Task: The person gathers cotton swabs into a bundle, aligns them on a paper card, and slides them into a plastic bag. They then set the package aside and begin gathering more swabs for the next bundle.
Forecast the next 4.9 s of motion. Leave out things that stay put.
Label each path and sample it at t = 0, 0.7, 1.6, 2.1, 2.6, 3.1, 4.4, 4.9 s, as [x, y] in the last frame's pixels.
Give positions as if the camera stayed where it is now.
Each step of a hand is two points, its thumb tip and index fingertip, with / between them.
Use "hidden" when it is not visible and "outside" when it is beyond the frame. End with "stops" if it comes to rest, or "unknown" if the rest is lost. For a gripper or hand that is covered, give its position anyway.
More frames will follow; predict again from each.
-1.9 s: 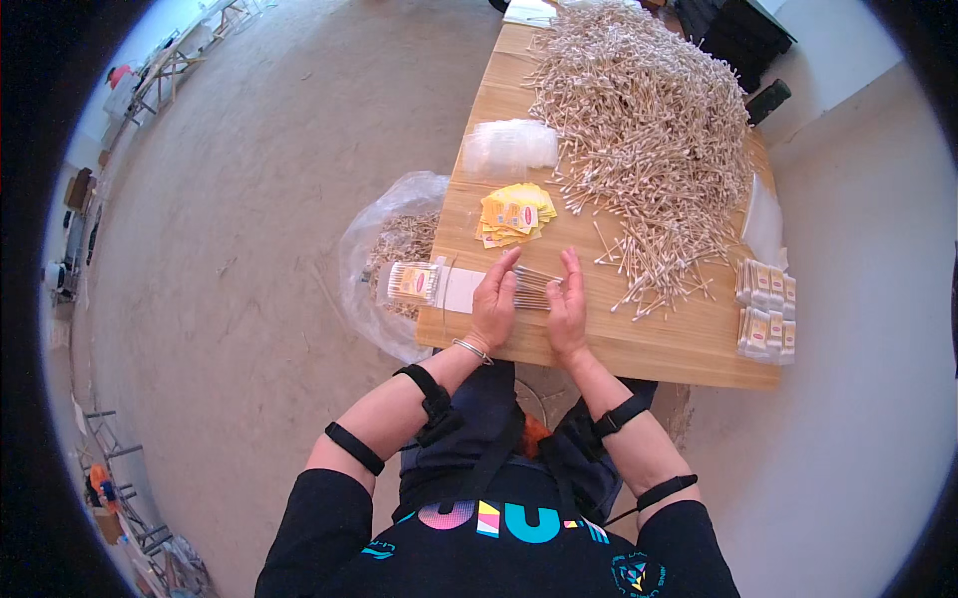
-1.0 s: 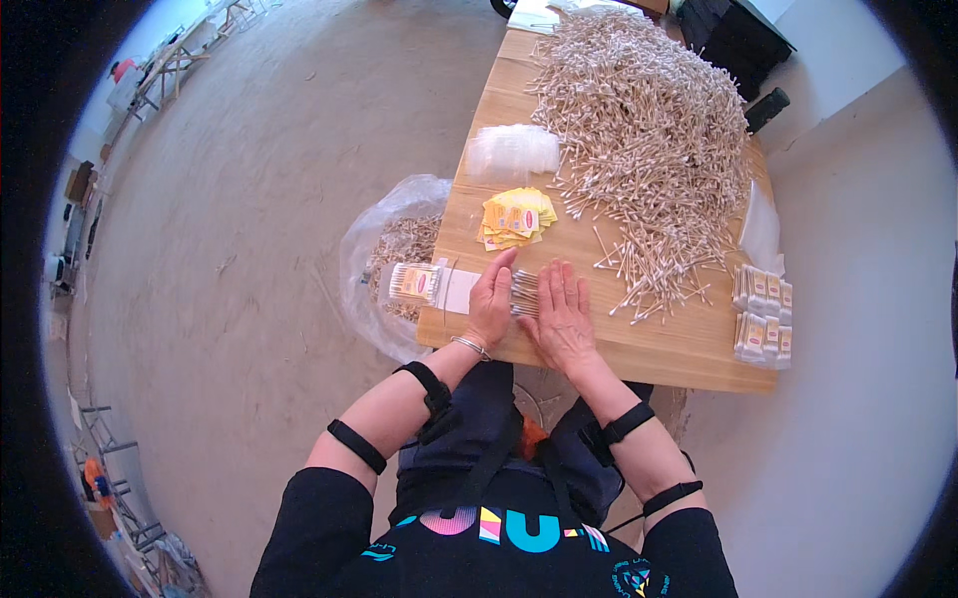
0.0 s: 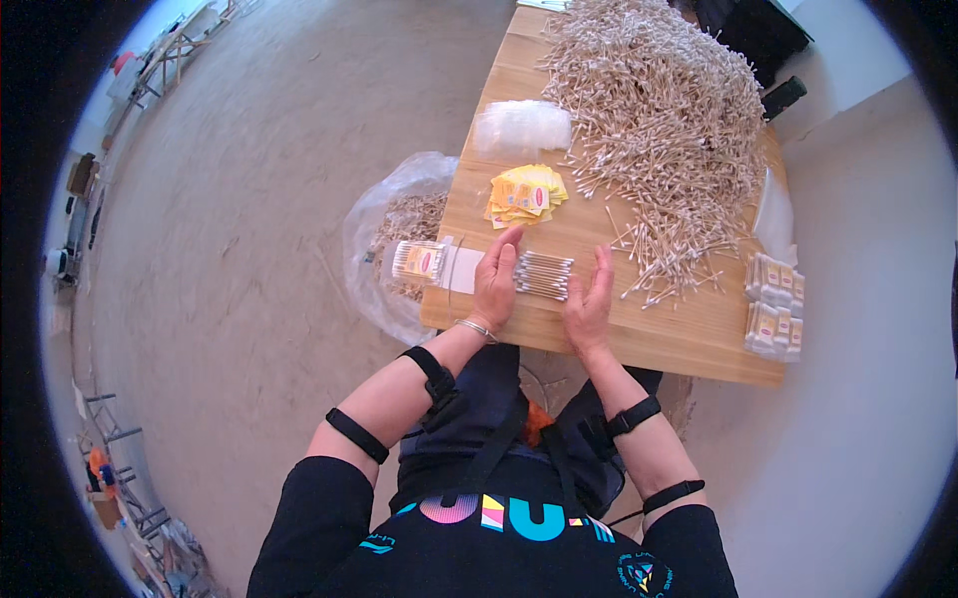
right hand: [566, 278]/[594, 246] [571, 255]/[587, 228] [559, 265]/[572, 234] [565, 263]/[569, 241] [553, 266]/[549, 251] [560, 260]/[565, 234] unknown

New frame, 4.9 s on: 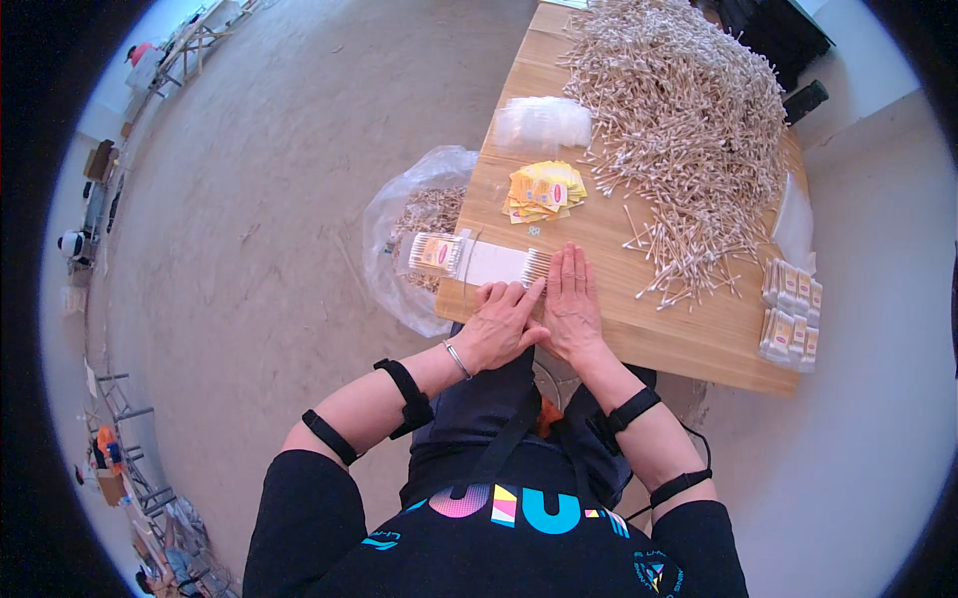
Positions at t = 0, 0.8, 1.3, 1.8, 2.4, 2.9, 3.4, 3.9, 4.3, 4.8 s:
bundle of cotton swabs: [548, 271] [548, 271] [548, 272] [550, 274] [546, 277] [547, 277] [539, 276] [504, 268] [500, 268] [497, 266]
left hand: [543, 333]/[542, 281] [550, 321]/[545, 269] [552, 311]/[545, 263] [537, 303]/[540, 264] [534, 297]/[541, 255] [538, 297]/[540, 256] [526, 269]/[521, 239] [481, 237]/[494, 223] stops
right hand: [524, 310]/[561, 252] [532, 309]/[561, 253] [532, 308]/[562, 253] [532, 306]/[562, 252] [527, 309]/[559, 254] [526, 316]/[558, 260] [517, 309]/[557, 259] [484, 295]/[522, 249] [480, 298]/[517, 250] [480, 296]/[513, 246]

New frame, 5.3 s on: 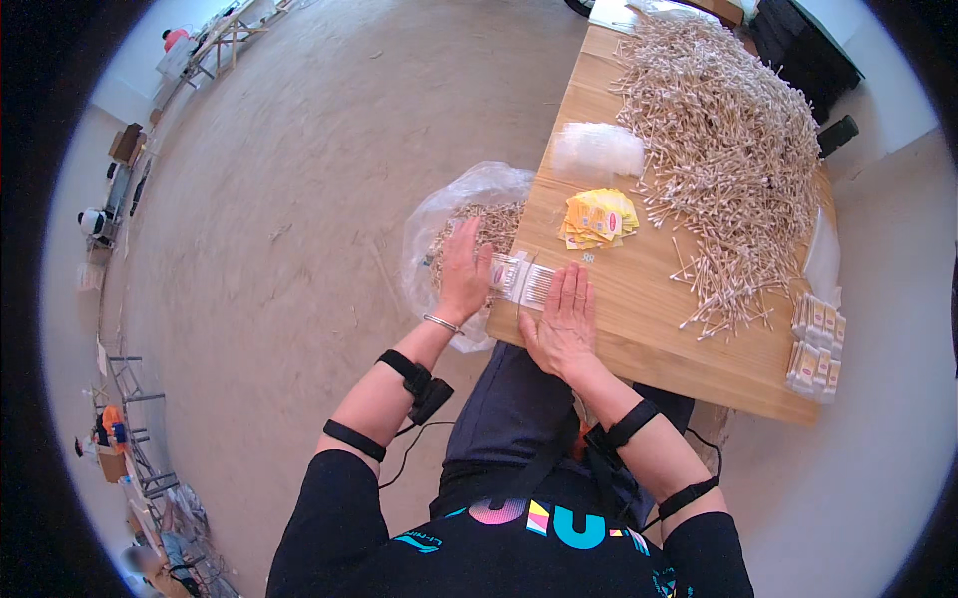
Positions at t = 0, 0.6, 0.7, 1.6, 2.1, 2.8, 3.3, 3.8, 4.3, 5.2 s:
bundle of cotton swabs: [545, 289] [533, 282] [532, 283] [516, 279] hidden hidden hidden hidden hidden hidden
left hand: [490, 247]/[483, 221] [483, 245]/[498, 239] [482, 245]/[498, 239] [483, 242]/[503, 238] [492, 249]/[500, 240] [611, 324]/[627, 290] [611, 312]/[620, 284] [614, 314]/[623, 282] [614, 311]/[624, 279] [616, 308]/[623, 286]
right hand: [524, 317]/[564, 269] [508, 314]/[546, 264] [507, 315]/[545, 265] [531, 262]/[547, 232] [516, 261]/[525, 231] [641, 301]/[656, 282] [646, 287]/[662, 265] [657, 260]/[669, 231] [629, 302]/[625, 292] [633, 298]/[636, 289]

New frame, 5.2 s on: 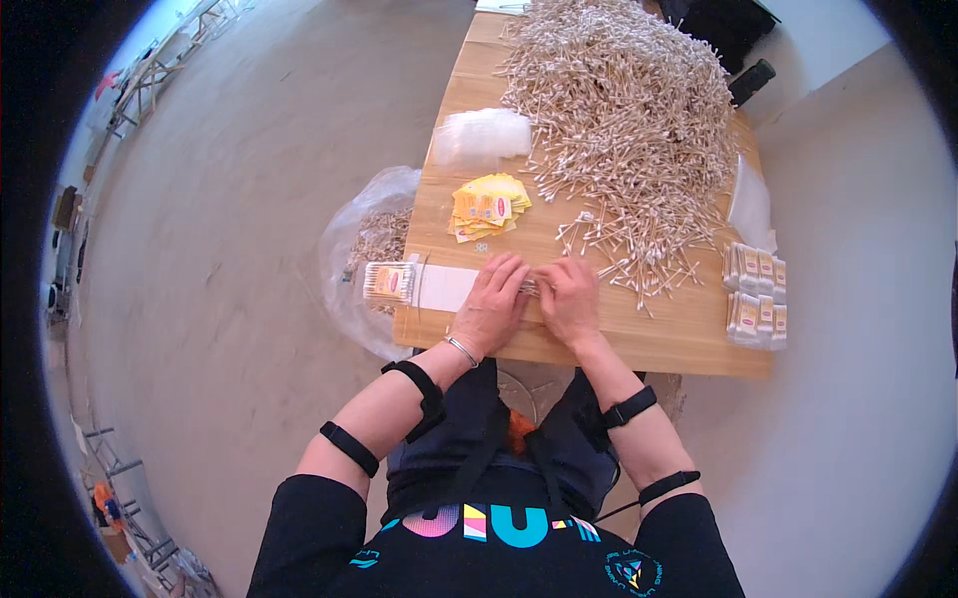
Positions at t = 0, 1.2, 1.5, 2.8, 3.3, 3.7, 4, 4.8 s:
bundle of cotton swabs: [531, 286] [529, 282] [531, 294] [555, 284] [522, 283] [530, 283] [528, 282] [522, 301]
left hand: [523, 294]/[526, 271] [524, 290]/[526, 264] [526, 299]/[529, 271] [543, 298]/[540, 269] [520, 296]/[519, 274] [533, 301]/[530, 262] [526, 299]/[521, 258] [491, 269]/[497, 250]
right hand: [541, 280]/[543, 271] [583, 259]/[576, 255] [579, 262]/[582, 255] [568, 256]/[566, 250] [560, 255]/[558, 254] [545, 266]/[548, 263] [542, 269]/[538, 263] [504, 343]/[531, 285]

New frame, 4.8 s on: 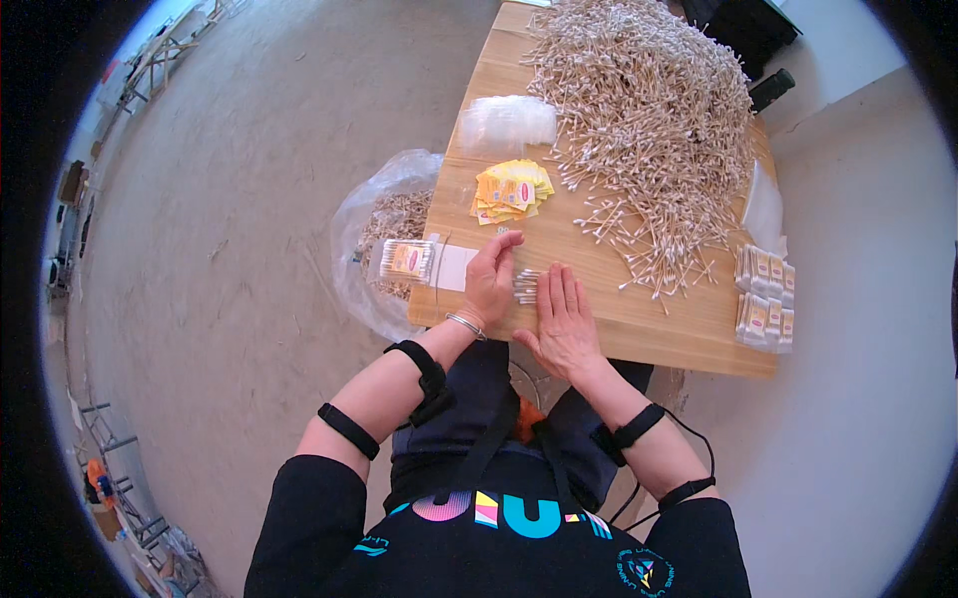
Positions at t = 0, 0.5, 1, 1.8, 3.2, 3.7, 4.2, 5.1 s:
left hand: [508, 253]/[515, 234] [507, 252]/[513, 230] [509, 246]/[519, 228] [550, 317]/[546, 255] [534, 278]/[528, 236] [537, 283]/[534, 245] [509, 253]/[506, 222] [512, 244]/[515, 225]
right hand: [517, 328]/[547, 272] [553, 275]/[580, 236] [552, 265]/[568, 232] [585, 249]/[580, 241] [551, 254]/[550, 250] [562, 251]/[558, 243] [554, 266]/[573, 241] [555, 253]/[567, 224]

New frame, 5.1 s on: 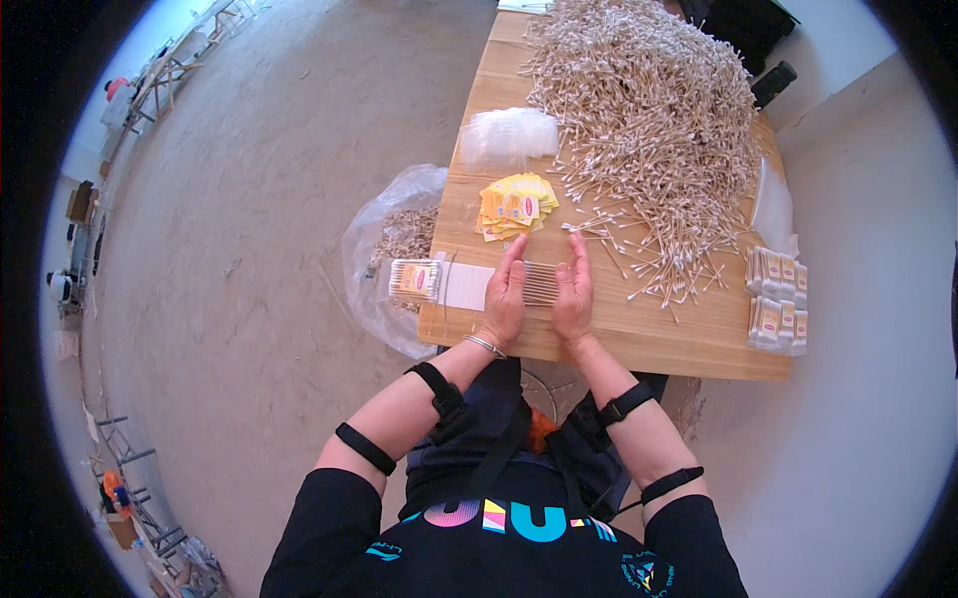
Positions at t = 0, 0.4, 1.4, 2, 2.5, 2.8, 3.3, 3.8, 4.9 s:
right hand: [561, 265]/[573, 235] [523, 322]/[551, 262] [514, 334]/[532, 274] [521, 327]/[534, 274] [569, 268]/[588, 240] [565, 265]/[572, 238] [558, 263]/[551, 244] [528, 315]/[550, 267] [535, 315]/[565, 263]

